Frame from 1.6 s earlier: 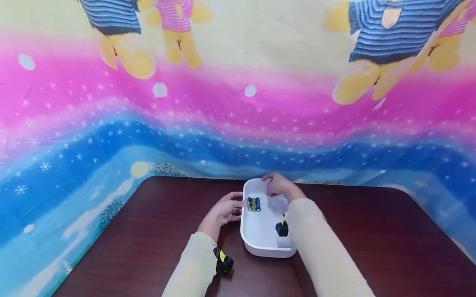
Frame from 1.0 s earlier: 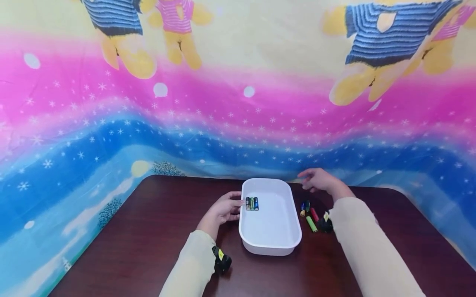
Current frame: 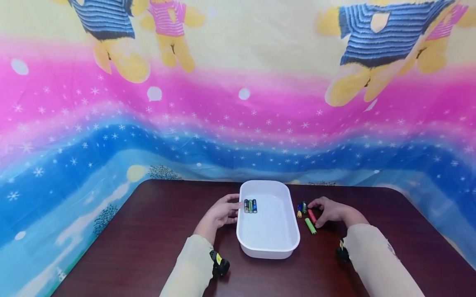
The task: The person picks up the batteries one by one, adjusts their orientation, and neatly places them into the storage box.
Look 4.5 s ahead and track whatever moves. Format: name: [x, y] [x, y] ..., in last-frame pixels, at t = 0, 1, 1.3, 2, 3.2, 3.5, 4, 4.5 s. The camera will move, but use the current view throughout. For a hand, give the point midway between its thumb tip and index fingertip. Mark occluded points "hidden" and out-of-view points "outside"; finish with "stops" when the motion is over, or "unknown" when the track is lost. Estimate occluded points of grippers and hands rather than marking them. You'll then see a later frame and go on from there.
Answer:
red battery: [312, 215] [317, 199] [313, 190] [303, 186] [280, 174] [272, 175] [264, 178] [261, 183]
right hand: [315, 219] [318, 201] [315, 191] [306, 186] [283, 175] [274, 176] [266, 178] [263, 183]

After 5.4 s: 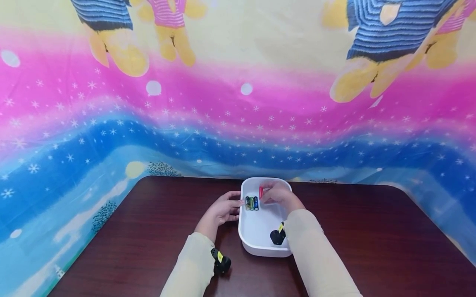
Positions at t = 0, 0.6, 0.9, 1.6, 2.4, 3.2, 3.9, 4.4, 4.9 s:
red battery: [261, 192] [261, 201] [261, 202] [260, 202] [267, 203] stops
right hand: [263, 195] [263, 205] [262, 205] [263, 205] [270, 180] [307, 201] [302, 206] [301, 205] [309, 187]

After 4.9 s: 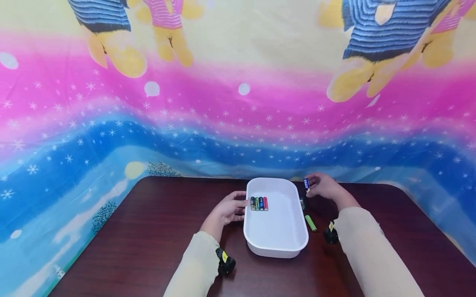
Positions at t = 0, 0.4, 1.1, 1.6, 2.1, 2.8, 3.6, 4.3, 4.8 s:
blue and yellow battery: [306, 185] [301, 175] [291, 172] [284, 173] [279, 176] [273, 181] [270, 192] [271, 200] [270, 202]
right hand: [308, 187] [303, 175] [292, 173] [285, 174] [281, 177] [276, 182] [272, 194] [272, 204] [271, 205]

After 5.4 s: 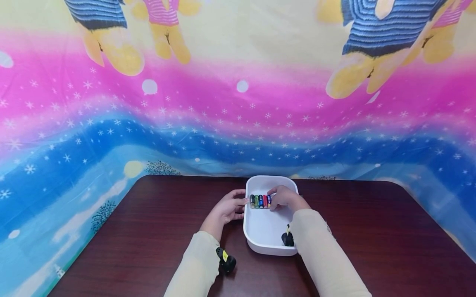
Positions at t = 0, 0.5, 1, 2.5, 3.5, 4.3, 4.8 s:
dark green battery: [302, 202] [302, 202] [302, 202] [302, 200] [301, 174] [286, 175] [279, 181]
right hand: [272, 203] [274, 201] [291, 178] [303, 203] [301, 176] [287, 177] [280, 183]

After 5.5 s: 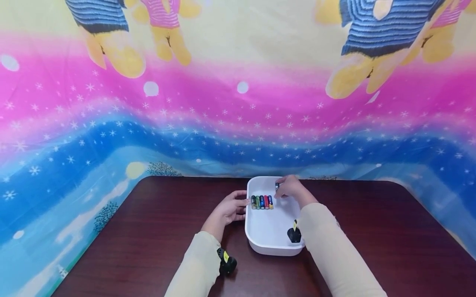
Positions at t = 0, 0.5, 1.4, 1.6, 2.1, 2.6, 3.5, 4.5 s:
dark green battery: [277, 186] [274, 189] [274, 197] [274, 199] stops
right hand: [278, 190] [276, 193] [277, 202] [276, 203] [277, 203] [277, 203] [279, 195] [313, 221]

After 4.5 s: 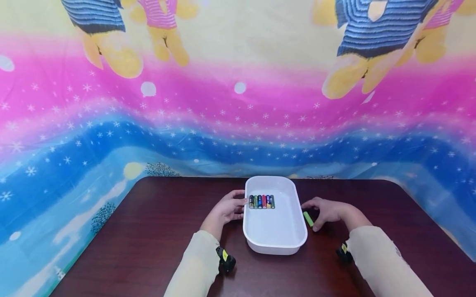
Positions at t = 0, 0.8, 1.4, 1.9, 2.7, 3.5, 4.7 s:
light green battery: [308, 219] [308, 219] [308, 218] [310, 199] [300, 177] [285, 174] [278, 184]
right hand: [310, 220] [310, 223] [310, 222] [310, 202] [302, 179] [287, 176] [279, 186]

